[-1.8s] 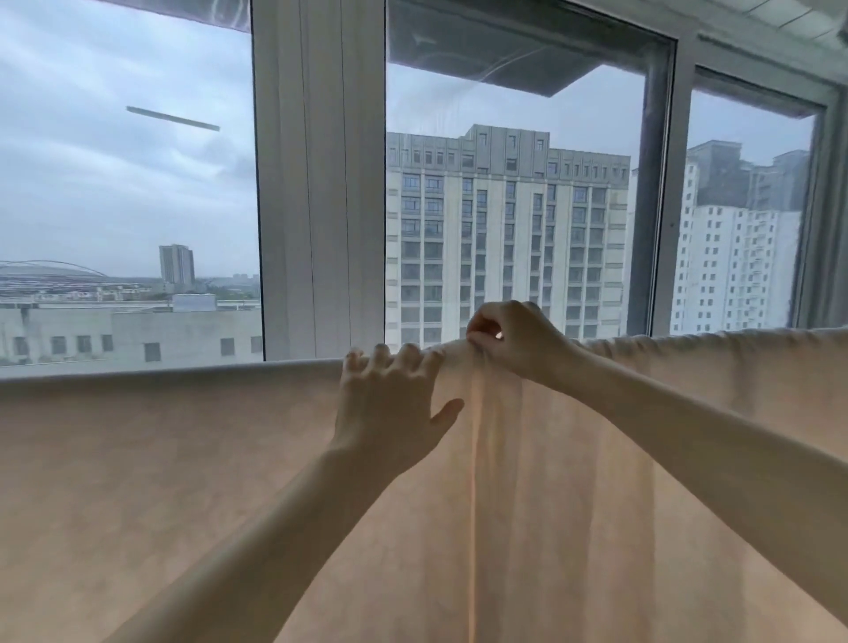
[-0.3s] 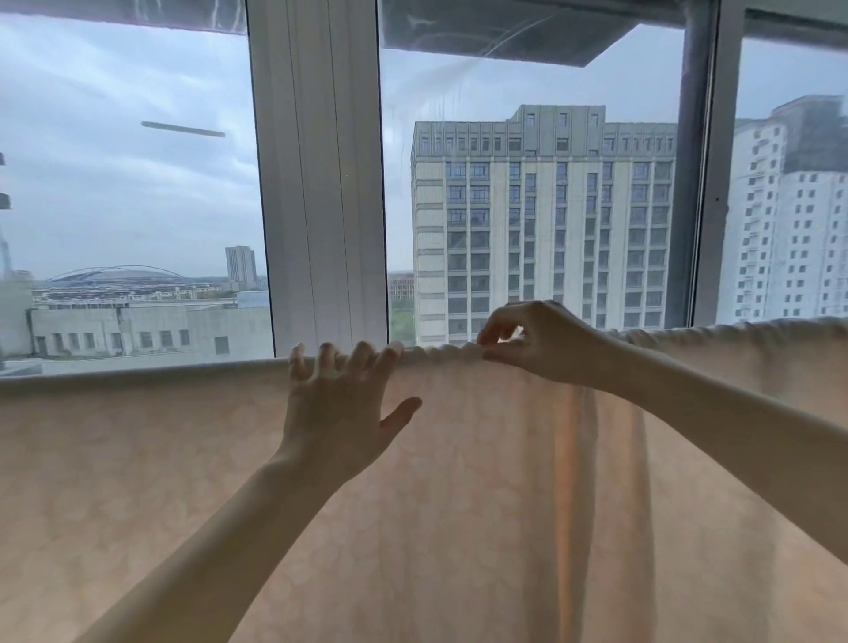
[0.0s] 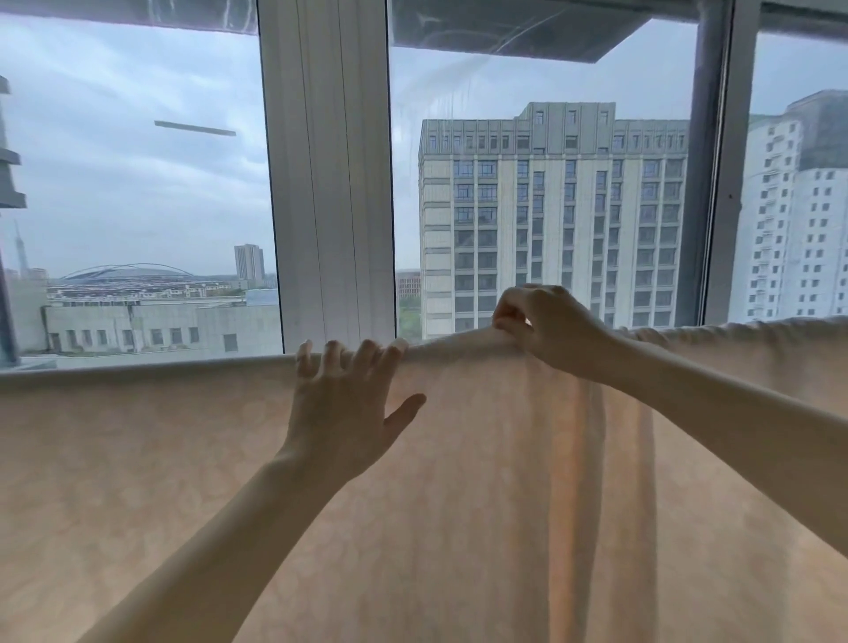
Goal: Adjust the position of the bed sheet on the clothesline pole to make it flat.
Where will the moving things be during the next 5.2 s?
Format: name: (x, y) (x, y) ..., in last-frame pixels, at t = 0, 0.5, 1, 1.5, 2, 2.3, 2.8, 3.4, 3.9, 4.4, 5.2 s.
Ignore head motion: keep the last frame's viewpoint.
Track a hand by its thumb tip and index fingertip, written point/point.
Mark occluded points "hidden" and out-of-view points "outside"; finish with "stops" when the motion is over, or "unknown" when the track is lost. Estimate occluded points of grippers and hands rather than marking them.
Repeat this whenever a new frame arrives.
peach patterned bed sheet: (435, 501) (441, 503) (467, 502) (473, 500) (480, 493) (480, 489) (489, 486) (544, 474) (626, 484) (654, 479) (653, 466)
left hand: (421, 395)/(393, 352) (431, 365)/(400, 336) (511, 392)/(500, 332) (520, 392)/(513, 331) (524, 384)/(498, 338) (518, 384)/(495, 340) (523, 380)/(499, 336) (538, 337)/(504, 340) (621, 358)/(593, 336) (637, 354)/(605, 336) (628, 350)/(598, 335)
right hand: (494, 320)/(494, 323) (491, 333)/(489, 337) (537, 338)/(530, 336) (581, 327)/(575, 330) (594, 306)/(584, 297) (561, 346)/(557, 338) (582, 329)/(579, 332) (601, 314)/(597, 311) (633, 317)/(624, 322) (684, 339)/(672, 330) (685, 338)/(668, 318)

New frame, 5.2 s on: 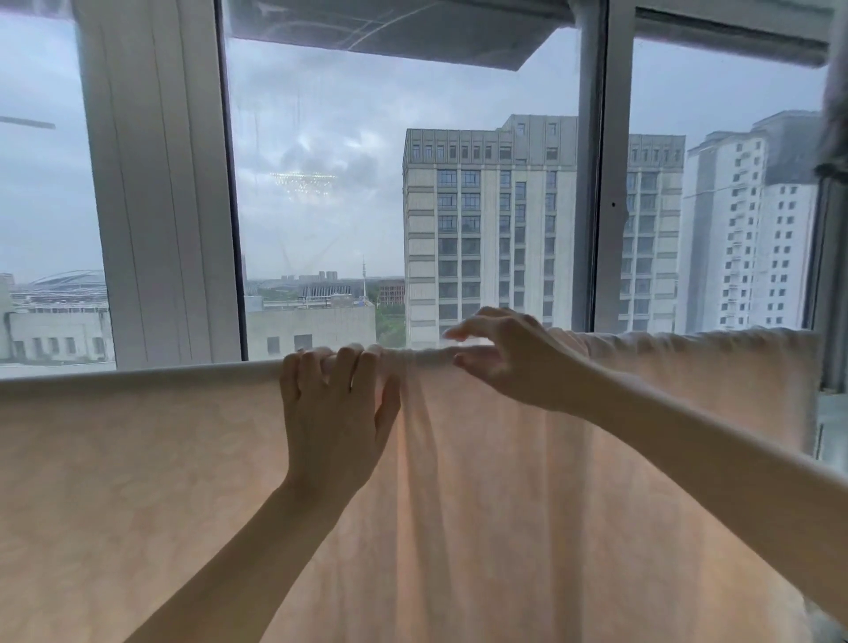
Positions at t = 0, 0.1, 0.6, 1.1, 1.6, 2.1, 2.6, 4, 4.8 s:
peach patterned bed sheet: (398, 510) (401, 505) (394, 503) (392, 509) (386, 514) (442, 526) (490, 499) (531, 507) (515, 500)
left hand: (388, 373)/(366, 355) (386, 373)/(364, 355) (381, 373)/(368, 350) (382, 377)/(371, 348) (413, 381)/(392, 350) (489, 382)/(475, 344) (512, 367)/(471, 355) (526, 373)/(496, 347) (537, 370)/(508, 342)
right hand: (455, 358)/(447, 336) (424, 373)/(419, 350) (483, 319)/(477, 318) (457, 348)/(449, 346) (478, 329)/(478, 335) (547, 335)/(538, 342) (547, 348)/(543, 336) (593, 345)/(584, 332) (604, 306)/(599, 305)

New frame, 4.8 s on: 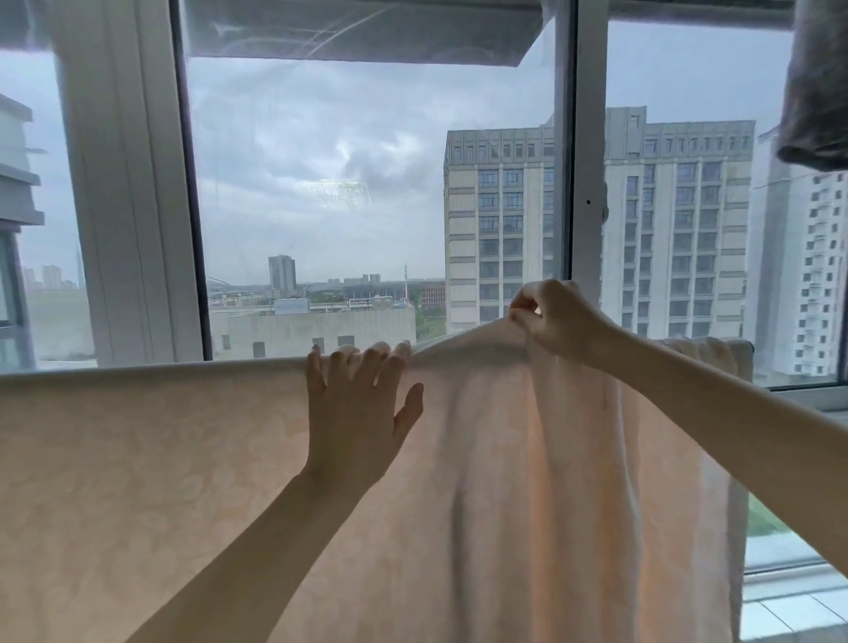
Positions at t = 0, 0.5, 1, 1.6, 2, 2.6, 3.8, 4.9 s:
peach patterned bed sheet: (384, 517) (456, 522) (474, 524) (473, 521) (481, 514) (467, 522) (511, 512) (593, 520)
left hand: (413, 382)/(397, 352) (511, 381)/(485, 345) (545, 391)/(514, 351) (540, 398)/(510, 352) (538, 392)/(505, 353) (530, 392)/(498, 351) (557, 381)/(513, 362) (631, 379)/(588, 354)
right hand: (512, 313)/(510, 312) (546, 338)/(554, 350) (617, 353)/(611, 344) (664, 296)/(657, 304) (613, 349)/(609, 331) (612, 336)/(594, 345) (741, 310)/(734, 312) (767, 292)/(771, 307)

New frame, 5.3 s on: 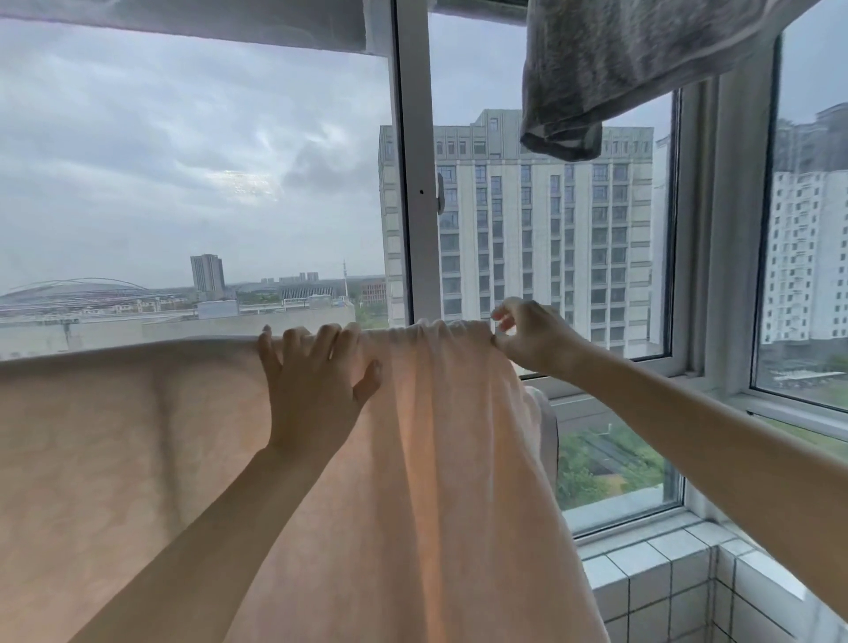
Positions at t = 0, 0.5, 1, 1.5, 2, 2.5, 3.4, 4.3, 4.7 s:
peach patterned bed sheet: (331, 504) (322, 508) (331, 503) (324, 505) (370, 508) (367, 527) (338, 501) (294, 540) (320, 496)
left hand: (371, 360)/(347, 339) (365, 361)/(341, 336) (370, 359)/(346, 333) (364, 362)/(337, 331) (424, 363)/(400, 331) (442, 337)/(435, 331) (393, 313)/(375, 335) (399, 336)/(394, 330) (401, 276)/(399, 283)
right hand: (493, 335)/(496, 332) (473, 304)/(465, 308) (458, 322)/(454, 311) (453, 290)/(450, 295) (497, 292)/(494, 298) (487, 352)/(488, 350) (470, 321)/(486, 339) (472, 342)/(479, 342) (493, 264)/(489, 269)

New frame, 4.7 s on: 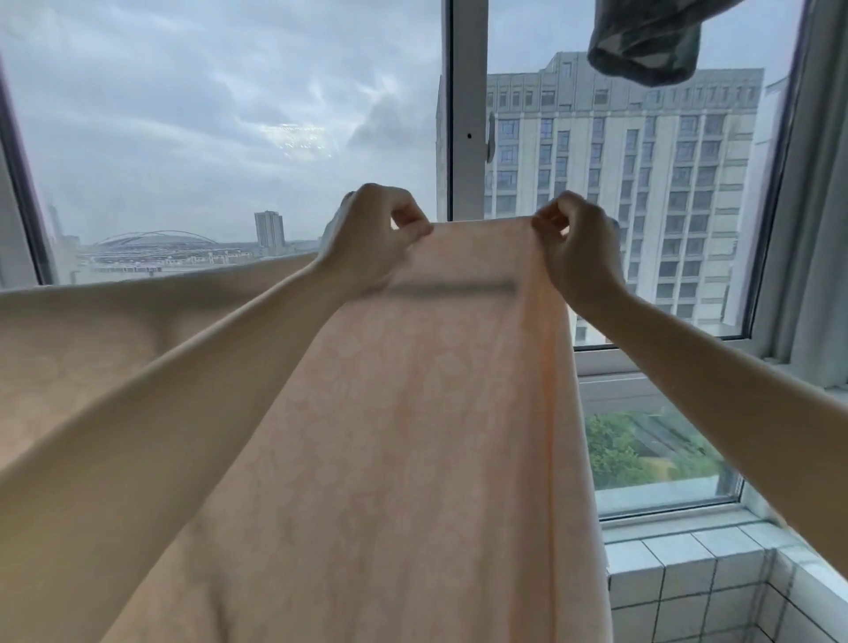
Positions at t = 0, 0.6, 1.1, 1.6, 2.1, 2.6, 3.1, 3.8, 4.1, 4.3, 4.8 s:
peach patterned bed sheet: (331, 451) (304, 457) (177, 472) (31, 499) (38, 474) outside outside outside outside outside outside
left hand: (430, 224)/(427, 232) (386, 276)/(378, 289) (140, 303)/(143, 306) outside (9, 250)/(7, 254) outside outside outside outside outside outside
right hand: (538, 214)/(534, 220) (439, 275)/(434, 284) (263, 277)/(274, 286) (105, 279)/(117, 287) (157, 247)/(160, 254) (80, 260)/(95, 274) outside outside outside outside outside

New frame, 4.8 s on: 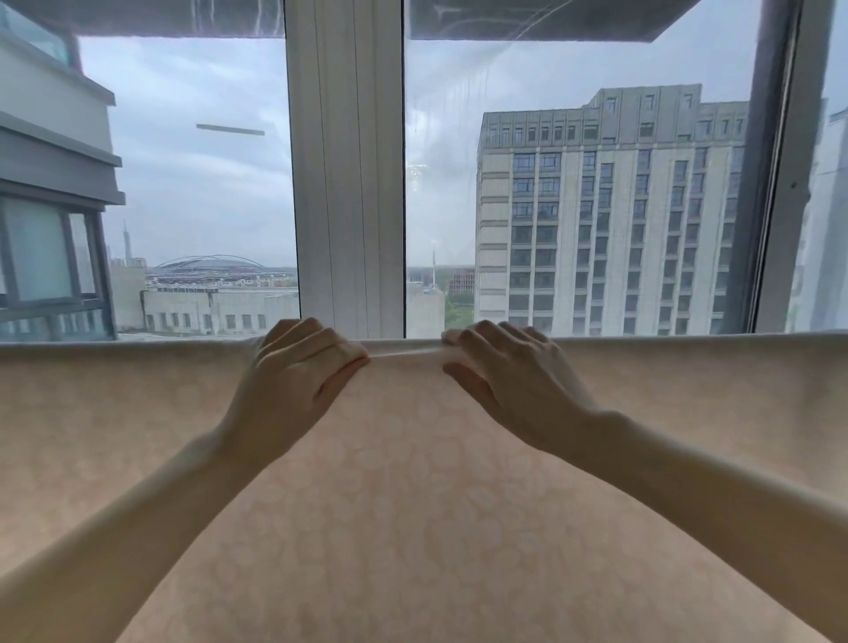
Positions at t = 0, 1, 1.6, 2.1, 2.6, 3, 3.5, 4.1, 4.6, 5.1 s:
peach patterned bed sheet: (424, 493) (281, 486) (187, 476) (142, 475) (45, 482) (37, 481) (36, 479) (4, 489) outside outside
left hand: (364, 351)/(360, 353) (181, 324)/(186, 330) (130, 335)/(128, 349) (115, 323)/(102, 336) outside/(2, 351) outside outside outside outside outside
right hand: (449, 361)/(446, 336) (338, 335)/(355, 344) (303, 306)/(318, 320) (159, 347)/(173, 332) (118, 364)/(93, 333) (48, 354)/(45, 332) (28, 359)/outside outside outside outside

